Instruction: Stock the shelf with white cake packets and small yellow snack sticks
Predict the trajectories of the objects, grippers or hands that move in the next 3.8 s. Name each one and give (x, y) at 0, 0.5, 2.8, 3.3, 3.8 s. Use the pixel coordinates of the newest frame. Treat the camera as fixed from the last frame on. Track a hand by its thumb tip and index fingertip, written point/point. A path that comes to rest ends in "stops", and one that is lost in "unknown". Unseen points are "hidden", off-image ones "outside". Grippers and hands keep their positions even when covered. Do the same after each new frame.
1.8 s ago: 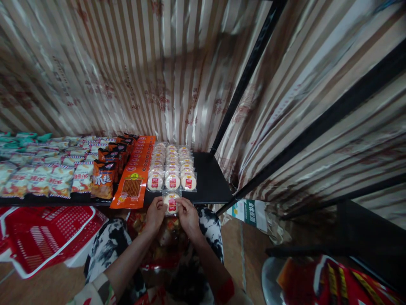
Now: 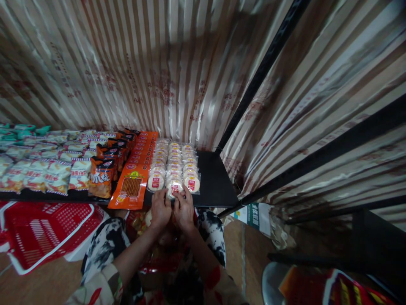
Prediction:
left hand: (166, 200)/(169, 191) (168, 203)/(173, 194) (149, 242)/(147, 236) (148, 242)/(150, 242) (153, 237)/(153, 237)
right hand: (179, 200)/(172, 193) (178, 200)/(171, 194) (152, 247)/(146, 247) (151, 245)/(148, 247) (159, 238)/(155, 237)

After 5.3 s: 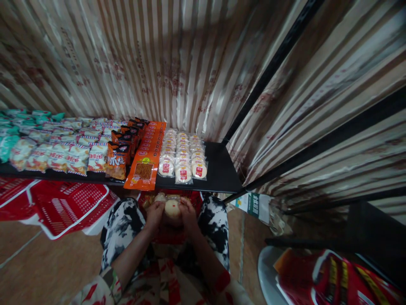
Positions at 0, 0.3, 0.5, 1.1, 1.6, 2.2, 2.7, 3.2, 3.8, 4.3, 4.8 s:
round white cake packet with red label: (173, 208) (174, 209) (174, 209) (176, 212) (178, 208) (179, 202) (181, 200) (179, 202) (177, 204) (177, 210) (175, 207)
right hand: (180, 204)/(179, 198) (179, 203)/(180, 199) (179, 202)/(180, 200) (181, 204)/(178, 203) (186, 193)/(182, 201) (188, 194)/(184, 199) (187, 200)/(185, 204) unknown

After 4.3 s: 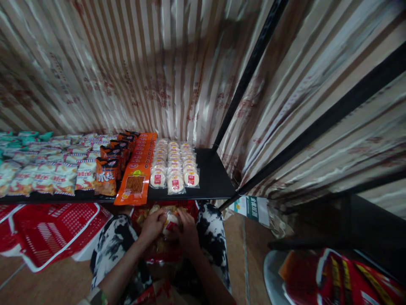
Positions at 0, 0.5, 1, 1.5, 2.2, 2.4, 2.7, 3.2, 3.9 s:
round white cake packet with red label: (171, 223) (168, 220) (166, 214) (161, 201) (158, 187) (157, 185) (157, 184) stops
left hand: (164, 215)/(168, 217) (166, 215)/(169, 217) (156, 210)/(158, 201) (154, 214)/(157, 204) (154, 204)/(156, 193) (155, 203)/(157, 193) (156, 202)/(158, 192) stops
right hand: (175, 225)/(177, 211) (173, 229)/(170, 226) (168, 220)/(169, 217) (162, 203)/(164, 203) (162, 191)/(163, 187) (163, 191)/(163, 188) (162, 191)/(163, 187) (163, 193)/(163, 185) (162, 199)/(159, 189)

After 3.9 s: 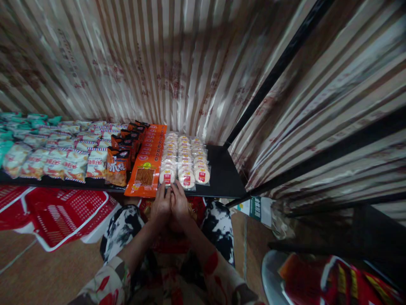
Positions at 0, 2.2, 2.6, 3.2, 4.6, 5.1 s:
round white cake packet with red label: hidden hidden hidden hidden (174, 220) (183, 218)
left hand: (169, 198)/(170, 188) (164, 230)/(166, 231) (166, 233)/(167, 232) (164, 222)/(167, 222) (174, 215)/(172, 215) (180, 215)/(178, 216)

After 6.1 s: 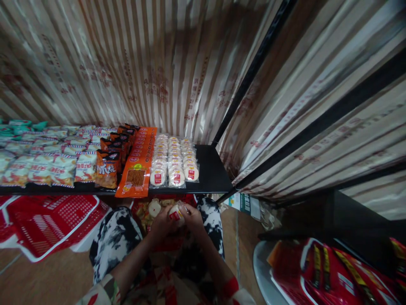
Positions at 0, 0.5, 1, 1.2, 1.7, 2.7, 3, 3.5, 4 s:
round white cake packet with red label: (177, 213) (175, 207) (184, 201) (187, 199) (196, 189) (194, 178) stops
left hand: (174, 217)/(176, 207) (171, 212)/(170, 206) (177, 207)/(179, 201) (179, 203)/(181, 198) (187, 197)/(189, 189) (190, 190)/(190, 181) (190, 191)/(192, 185) (190, 192)/(191, 185) (188, 199)/(195, 195)
right hand: (181, 207)/(177, 209) (181, 209)/(181, 200) (190, 205)/(189, 199) (194, 201)/(193, 197) (202, 190)/(201, 187) (199, 181)/(201, 175) (199, 182)/(201, 175) (198, 182)/(200, 175) (200, 186)/(201, 180)

